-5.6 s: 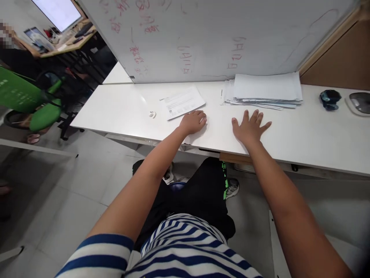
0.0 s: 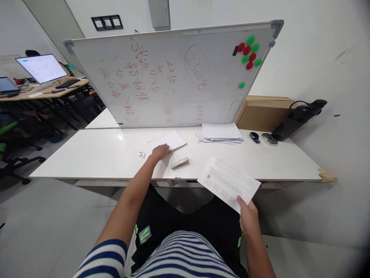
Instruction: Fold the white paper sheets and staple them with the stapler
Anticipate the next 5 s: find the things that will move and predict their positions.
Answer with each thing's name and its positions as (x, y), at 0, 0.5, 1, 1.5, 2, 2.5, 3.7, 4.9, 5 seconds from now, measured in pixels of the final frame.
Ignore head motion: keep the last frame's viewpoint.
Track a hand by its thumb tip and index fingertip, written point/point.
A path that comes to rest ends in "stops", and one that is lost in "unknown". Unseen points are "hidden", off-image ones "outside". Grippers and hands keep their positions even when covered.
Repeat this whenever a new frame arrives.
white paper sheets with printed page: (229, 183) (231, 185) (219, 202) (215, 190) (212, 187) (211, 186) (218, 196) (209, 197) (210, 199)
blank white paper sheet: (171, 142) (168, 130) (215, 185) (218, 189) (213, 183) (208, 182) (220, 199) hidden hidden
left hand: (172, 151)/(169, 149) (160, 136)/(161, 138) (207, 196)/(211, 195) (205, 202)/(208, 198) (205, 205)/(209, 195) (204, 203)/(207, 196) (161, 144)/(162, 149) (199, 214)/(200, 202) (198, 212)/(198, 196)
right hand: (238, 195)/(241, 189) (238, 196)/(240, 190) (226, 194)/(224, 186) (239, 192)/(224, 189) (227, 193)/(221, 192) (224, 194)/(222, 192) (233, 202)/(230, 197) (220, 206)/(218, 203) (222, 209)/(219, 204)

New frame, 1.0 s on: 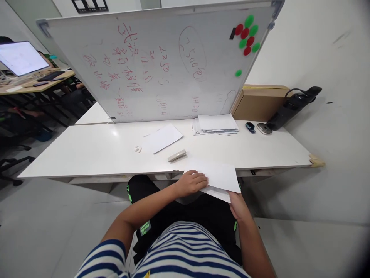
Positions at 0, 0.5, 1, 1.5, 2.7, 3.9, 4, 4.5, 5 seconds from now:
white paper sheets with printed page: (217, 191) (212, 180) (209, 177) (208, 177) (215, 185) (207, 187) (208, 189) (206, 179) (215, 143)
blank white paper sheet: (213, 175) (215, 178) (210, 172) (206, 172) (218, 188) hidden hidden hidden hidden
left hand: (204, 187)/(208, 185) (202, 192)/(206, 188) (203, 194)/(206, 185) (202, 193)/(205, 187) (157, 138)/(158, 142) (198, 203)/(198, 192) (197, 202)/(196, 186) (185, 178)/(186, 172) (205, 147)/(205, 149)
right hand: (223, 183)/(221, 176) (235, 181)/(221, 179) (224, 182)/(218, 181) (221, 183)/(219, 182) (230, 190)/(226, 186) (218, 195)/(216, 192) (219, 197)/(217, 193) (215, 185)/(214, 178) (221, 149)/(220, 147)

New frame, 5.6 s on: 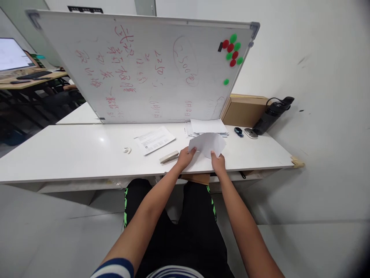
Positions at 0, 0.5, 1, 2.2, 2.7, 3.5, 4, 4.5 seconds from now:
beige stapler: (169, 157) (168, 157) (166, 152) (166, 151) (166, 151) (168, 150) (170, 148) hidden
white paper sheets with printed page: (206, 144) (202, 146) (193, 152) stops
left hand: (196, 148)/(196, 148) (174, 158)/(171, 151) (169, 152)/(166, 152) (169, 152)/(166, 152) (170, 152)/(167, 151) (177, 139)/(172, 138) stops
right hand: (211, 151)/(211, 150) (210, 153)/(211, 151) (204, 157)/(204, 152) stops

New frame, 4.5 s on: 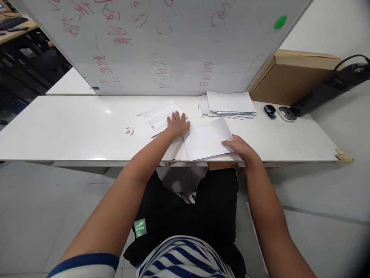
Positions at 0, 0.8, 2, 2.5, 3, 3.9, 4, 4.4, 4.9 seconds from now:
white paper sheets with printed page: (208, 139) (208, 140) (209, 138) (233, 116) (231, 100) (231, 105) stops
right hand: (221, 144)/(221, 141) (221, 144)/(221, 140) (221, 143)/(219, 139) (241, 125)/(243, 123) (245, 101)/(247, 98) (218, 107)/(225, 105) (220, 107)/(225, 105) (218, 108)/(224, 98) (187, 134)/(186, 126)

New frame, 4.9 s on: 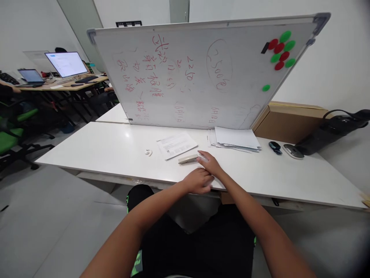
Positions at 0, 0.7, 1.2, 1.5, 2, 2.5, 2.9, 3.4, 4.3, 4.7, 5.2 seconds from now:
beige stapler: (188, 158) (189, 158) (189, 158) (189, 158) (189, 158) (191, 159) (193, 161) (195, 165) stops
white paper sheets with printed page: (177, 144) (181, 142) (181, 143) (179, 138) (177, 138) (180, 142) (214, 146) (215, 157) (223, 156) (223, 157) (217, 156)
blank white paper sheets: hidden hidden hidden (189, 144) (189, 144) (189, 144) (189, 144) (189, 144) (178, 144) (176, 146) (181, 142)
left hand: (212, 187)/(215, 180) (179, 155)/(176, 147) (178, 153)/(176, 148) (172, 149)/(174, 148) (170, 149)/(173, 151) (171, 150)/(172, 150) (200, 155)/(205, 154) (185, 144)/(183, 140) (172, 151)/(173, 151) (168, 152)/(170, 153) (183, 154)/(177, 148)
right hand: (198, 159)/(197, 152) (196, 159)/(196, 154) (196, 160)/(197, 155) (196, 160)/(197, 155) (196, 160)/(196, 155) (200, 155)/(198, 154) (245, 149)/(223, 148) (229, 159)/(229, 156) (232, 160)/(233, 158) stops

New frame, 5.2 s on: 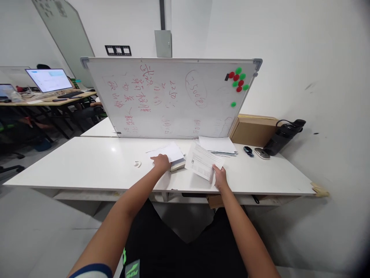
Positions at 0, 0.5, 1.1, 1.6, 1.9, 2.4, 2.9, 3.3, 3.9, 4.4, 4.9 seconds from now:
white paper sheets with printed page: (201, 162) (204, 161) (200, 163) (197, 181) (194, 186) (196, 190) (192, 187) (202, 184) (188, 175) (185, 177) (193, 193)
blank white paper sheets: (169, 152) (167, 151) (146, 160) (194, 176) (192, 181) (194, 188) (192, 187) (202, 184) (188, 175) (185, 177) (193, 193)
left hand: (171, 163)/(165, 158) (166, 155)/(162, 157) (142, 168)/(136, 164) (182, 188)/(186, 187) (190, 211)/(192, 192) (192, 210)/(193, 190) (194, 216)/(193, 192) (178, 179)/(176, 172) (172, 175)/(172, 171) (173, 176)/(172, 175) (180, 191)/(181, 187)
right hand: (214, 165)/(214, 162) (214, 165)/(214, 162) (211, 166)/(212, 162) (207, 176)/(201, 173) (210, 179)/(204, 174) (218, 180)/(201, 178) (203, 191)/(201, 189) (215, 188)/(214, 183) (198, 175)/(199, 172) (199, 174)/(198, 170) (208, 195)/(205, 189)

